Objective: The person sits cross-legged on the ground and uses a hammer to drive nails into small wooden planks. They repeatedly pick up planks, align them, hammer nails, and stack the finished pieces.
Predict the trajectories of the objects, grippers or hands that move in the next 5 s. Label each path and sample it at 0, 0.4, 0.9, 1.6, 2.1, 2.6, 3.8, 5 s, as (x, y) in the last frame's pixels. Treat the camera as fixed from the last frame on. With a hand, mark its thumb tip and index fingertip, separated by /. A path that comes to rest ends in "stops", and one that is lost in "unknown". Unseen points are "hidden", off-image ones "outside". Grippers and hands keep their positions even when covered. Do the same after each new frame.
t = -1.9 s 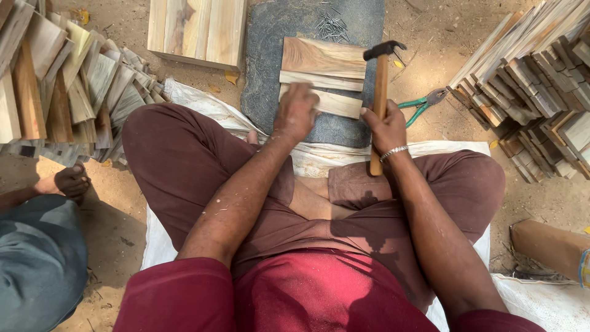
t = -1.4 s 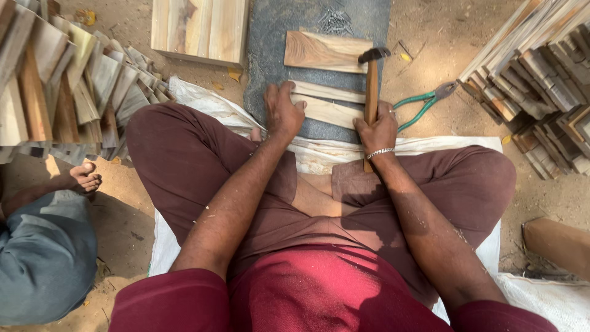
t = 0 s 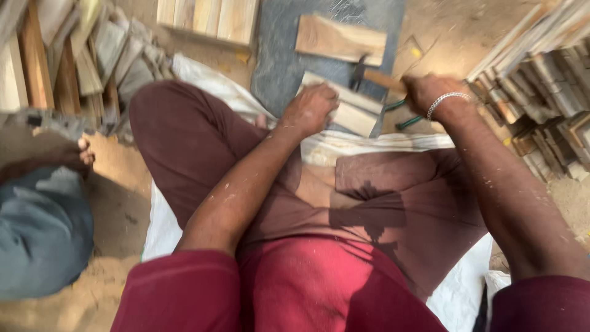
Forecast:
claw hammer with wooden handle: (387, 82) (416, 122) (400, 111) (461, 144) (385, 115) (364, 117) (381, 114) (378, 116)
wide brown-grained plank: (340, 41) (340, 41) (340, 41) (340, 41) (340, 41) (340, 41) (350, 60) (330, 64)
narrow pale wooden strip: (346, 94) (345, 108) (348, 100) (350, 96) (346, 94) (343, 92) (338, 96) (348, 92)
pale cream plank: (343, 114) (344, 105) (346, 92) (349, 88) (346, 97) (340, 106) hidden hidden
left hand: (327, 122)/(335, 112) (325, 111)/(322, 94) (315, 87)/(325, 77) (310, 88)/(320, 80) (315, 93)/(327, 81) (316, 117)/(328, 92) (314, 83)/(326, 47) (343, 87)/(341, 87)
right hand: (406, 97)/(408, 84) (395, 137)/(401, 128) (388, 136)/(402, 110) (398, 136)/(417, 110) (379, 142)/(398, 108) (365, 149)/(372, 115) (374, 149)/(392, 114) (372, 148)/(391, 113)

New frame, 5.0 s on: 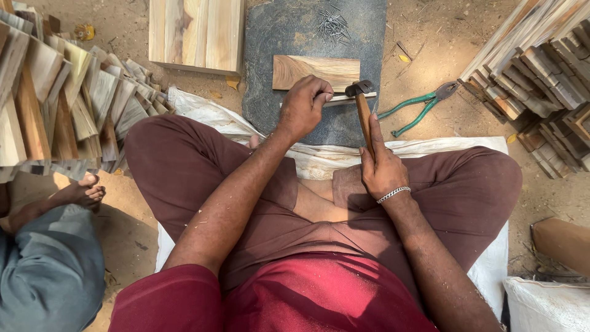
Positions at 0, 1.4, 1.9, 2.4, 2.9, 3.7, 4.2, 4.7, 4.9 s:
claw hammer with wooden handle: (365, 120) (387, 126) (489, 161) (360, 109) (375, 108) (362, 84) (392, 58) (402, 3) (378, 56)
wide brown-grained plank: (316, 72) (316, 72) (316, 72) (316, 72) (316, 72) (316, 72) (322, 81) (323, 83) (326, 84)
narrow pale wooden strip: (336, 99) (333, 99) (331, 100) (326, 103) (330, 104) (323, 104) (332, 111) stops
left hand: (327, 95)/(325, 95) (327, 99)/(327, 99) (324, 105)/(323, 87) (322, 104)/(319, 89) (317, 120)/(319, 101) (296, 104)/(286, 88) (319, 136)/(318, 92) (319, 136)/(318, 101) (318, 138)/(319, 101)
right hand: (362, 151)/(377, 116) (376, 148)/(398, 118) (402, 161)/(430, 124) (372, 139)/(375, 101) (372, 138)/(388, 103) (349, 109)/(366, 97) (382, 80)/(382, 74) (394, 35)/(399, 31) (394, 71)/(394, 59)

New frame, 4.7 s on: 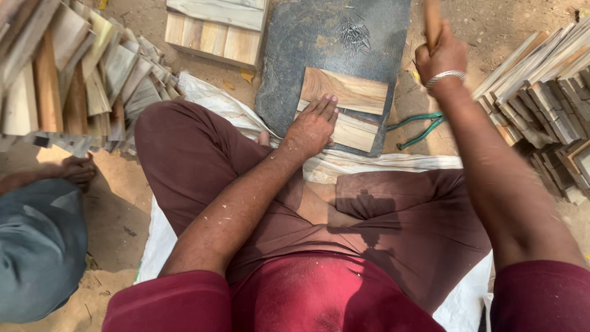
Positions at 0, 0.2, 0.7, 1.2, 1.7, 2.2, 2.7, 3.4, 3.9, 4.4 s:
claw hammer with wooden handle: (432, 23) (399, 71) (430, 111) (422, 150) (522, 194) (517, 199) (414, 145) (355, 113) (368, 165) (468, 124)
wide brown-grained plank: (344, 90) (347, 92) (358, 102) (362, 118) (361, 119) (359, 118) (335, 112) (330, 114) (321, 104) (329, 78)
narrow pale wooden strip: (345, 121) (348, 122) (350, 115) (353, 122) (346, 112) (338, 102) (330, 93) (326, 90) (330, 80) (342, 76)
pale cream plank: (343, 135) (345, 135) (345, 124) (348, 128) (340, 112) (331, 97) (323, 81) (325, 74) (340, 60) (359, 78)
left hand: (331, 142)/(335, 107) (331, 144)/(336, 107) (326, 108)/(319, 77) (314, 118)/(331, 111) (318, 120)/(333, 109) (315, 121)/(329, 106) (302, 125)/(306, 109) (311, 132)/(316, 93) (320, 80)/(309, 62) (343, 77)/(343, 69)
right hand: (420, 53)/(425, 49) (414, 87)/(415, 76) (406, 116)/(412, 112) (408, 162)/(413, 158) (437, 183)/(458, 156) (444, 183)/(485, 149) (402, 169)/(431, 137) (359, 144)/(368, 110) (361, 164)/(361, 152) (428, 141)/(449, 123)

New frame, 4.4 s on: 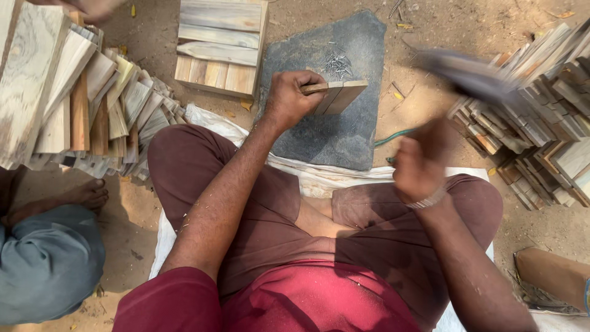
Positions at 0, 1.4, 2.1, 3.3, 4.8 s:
claw hammer with wooden handle: (442, 124) (363, 196) stops
wide brown-grained plank: (318, 97) (455, 73) stops
narrow pale wooden strip: (332, 95) (442, 63) stops
pale cream plank: (348, 95) (428, 56) stops
grey-white plank: hidden hidden (209, 20) outside (390, 109)
narrow reddish-brown wooden strip: hidden (214, 46) (196, 38) (209, 38) (318, 120)
whitish plank with dark streaks: hidden hidden (206, 51) (201, 52) (317, 142)
left hand: (324, 90)/(324, 83) (275, 74)/(263, 56) (206, 56)/(155, 7) (196, 58)/(205, 37) (303, 153)/(305, 116)
right hand: (403, 138)/(418, 121) (392, 97)/(391, 93) (238, 40)/outside outside (369, 123)/(372, 123)

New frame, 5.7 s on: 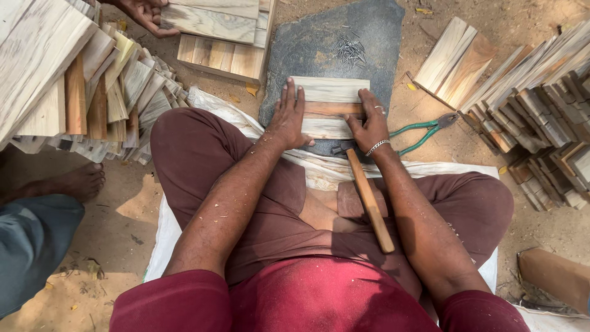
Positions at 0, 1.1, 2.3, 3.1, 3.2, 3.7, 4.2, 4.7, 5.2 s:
claw hammer with wooden handle: (368, 194) (368, 194) (379, 190) (400, 164) (400, 162) (403, 161) (408, 141) (395, 143) (382, 132)
grey-white plank: (329, 89) (346, 78) stops
narrow reddish-brown wooden strip: (329, 109) (338, 104) (345, 109) stops
whitish plank with dark streaks: (326, 128) (347, 121) stops
left hand: (312, 145)/(300, 85) (304, 115)/(296, 92) (329, 58)/(326, 48) (323, 57)/(316, 48) (319, 54)/(316, 50) (325, 52)/(325, 39) (349, 103)/(347, 103) stops
right hand: (349, 117)/(365, 89) (369, 120)/(383, 96) (371, 191)/(379, 157) (392, 163)/(396, 150) (391, 162)/(395, 150) (395, 159)/(400, 146) (398, 150)/(396, 142) (389, 151)/(389, 146) (380, 149)/(385, 149)

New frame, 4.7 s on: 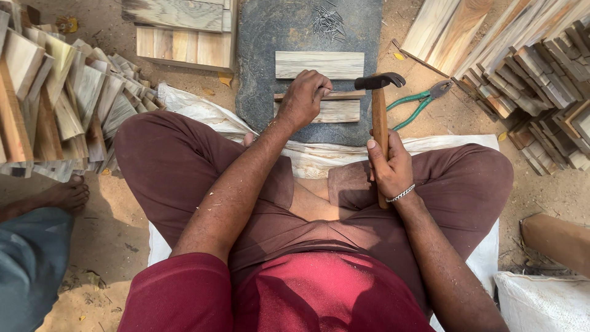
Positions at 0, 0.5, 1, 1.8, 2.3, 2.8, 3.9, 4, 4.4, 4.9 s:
claw hammer with wooden handle: (380, 129) (366, 118) (364, 115) (444, 127) (351, 115) (362, 114) (378, 112) (377, 101) (364, 100) (362, 97)
left hand: (325, 89)/(325, 92) (328, 92)/(326, 93) (326, 90)/(326, 91) (328, 103)/(328, 83) (323, 98)/(321, 84) (320, 100)/(320, 82) (307, 100)/(321, 83) (312, 102)/(321, 88) (296, 110)/(288, 88) (297, 109)/(286, 91)
right hand: (370, 141)/(371, 135) (361, 139)/(368, 138) (360, 136)/(372, 135) (395, 143)/(396, 136) (356, 139)/(368, 136) (349, 134)/(361, 138) (359, 123)/(370, 125) (360, 117)/(371, 114) (351, 122)/(366, 108) (351, 122)/(366, 109)

